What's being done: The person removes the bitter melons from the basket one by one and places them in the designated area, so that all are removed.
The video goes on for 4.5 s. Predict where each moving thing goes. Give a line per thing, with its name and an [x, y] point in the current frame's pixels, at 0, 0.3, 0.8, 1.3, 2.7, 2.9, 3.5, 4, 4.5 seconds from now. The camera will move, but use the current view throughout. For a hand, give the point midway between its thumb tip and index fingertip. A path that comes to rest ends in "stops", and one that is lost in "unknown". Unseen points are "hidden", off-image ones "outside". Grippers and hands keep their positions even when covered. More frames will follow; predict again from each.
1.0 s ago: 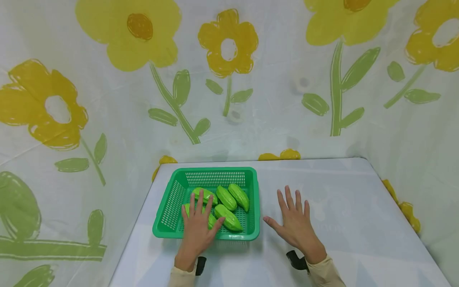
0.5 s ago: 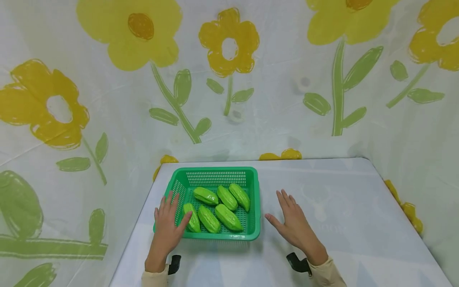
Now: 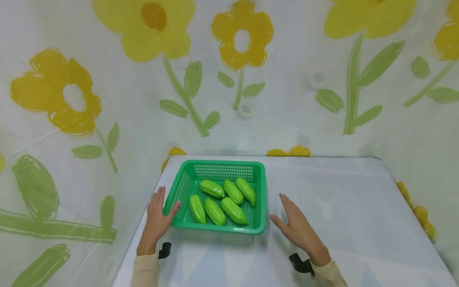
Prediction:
left hand: [170, 197] [173, 200] [174, 203] [180, 202] [180, 190] [179, 189] [182, 201] stops
right hand: [275, 205] [274, 207] [265, 210] [268, 206] stops

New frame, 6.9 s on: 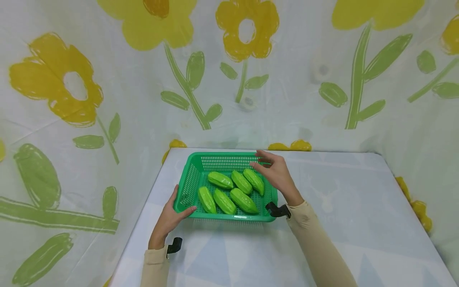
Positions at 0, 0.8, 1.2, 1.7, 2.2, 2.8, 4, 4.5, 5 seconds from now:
green bitter melon: [220, 180] [220, 180] [220, 180] [220, 181] [219, 181] [218, 179] [220, 173] [222, 171] [224, 167]
right hand: [252, 157] [228, 166] [221, 172] [221, 179] [222, 183] [219, 180] [221, 177] [224, 173] [227, 170]

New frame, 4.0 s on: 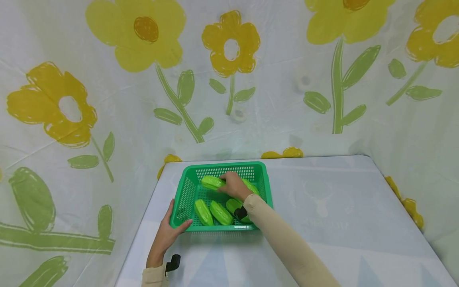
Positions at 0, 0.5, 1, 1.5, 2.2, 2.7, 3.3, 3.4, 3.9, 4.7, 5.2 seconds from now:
green bitter melon: [214, 183] [216, 181] [217, 177] [224, 174] [237, 171] [249, 168] [264, 166] [267, 165] [279, 165] [290, 173] [294, 181]
right hand: [215, 186] [218, 183] [220, 179] [228, 176] [241, 173] [253, 171] [269, 168] [271, 168] [284, 169] [295, 178] [298, 186]

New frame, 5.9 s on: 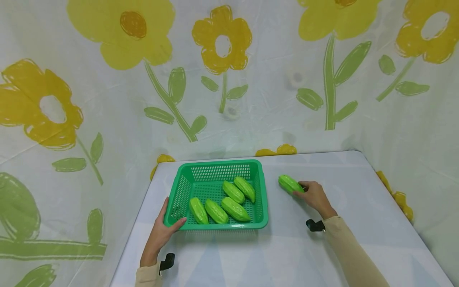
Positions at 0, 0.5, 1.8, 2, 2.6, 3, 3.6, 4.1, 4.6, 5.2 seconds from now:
right hand: [295, 189] [295, 189] [293, 176] [290, 173] [275, 163] [259, 159] [241, 164] [234, 170] [232, 176] [234, 179]

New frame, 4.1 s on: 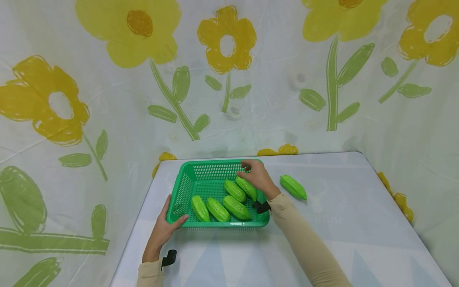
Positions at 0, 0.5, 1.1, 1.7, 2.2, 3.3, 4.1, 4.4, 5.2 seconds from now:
green bitter melon: [247, 188] [247, 188] [245, 187] [243, 185] [243, 184] [241, 184] [241, 184] stops
right hand: [236, 169] [234, 175] [236, 178] [238, 181] [239, 185] [241, 187] [239, 185] [238, 184] [237, 181]

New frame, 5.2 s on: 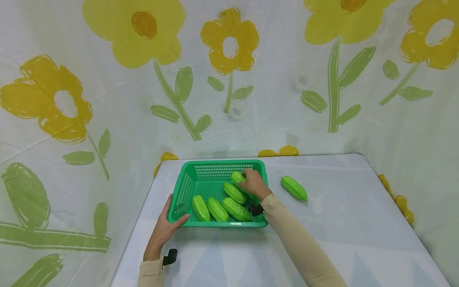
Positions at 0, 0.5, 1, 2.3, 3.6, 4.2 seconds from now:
green bitter melon: [241, 181] [241, 179] [244, 178] [265, 177] [286, 190] [290, 198]
right hand: [238, 181] [239, 178] [241, 176] [262, 173] [284, 186] [288, 195]

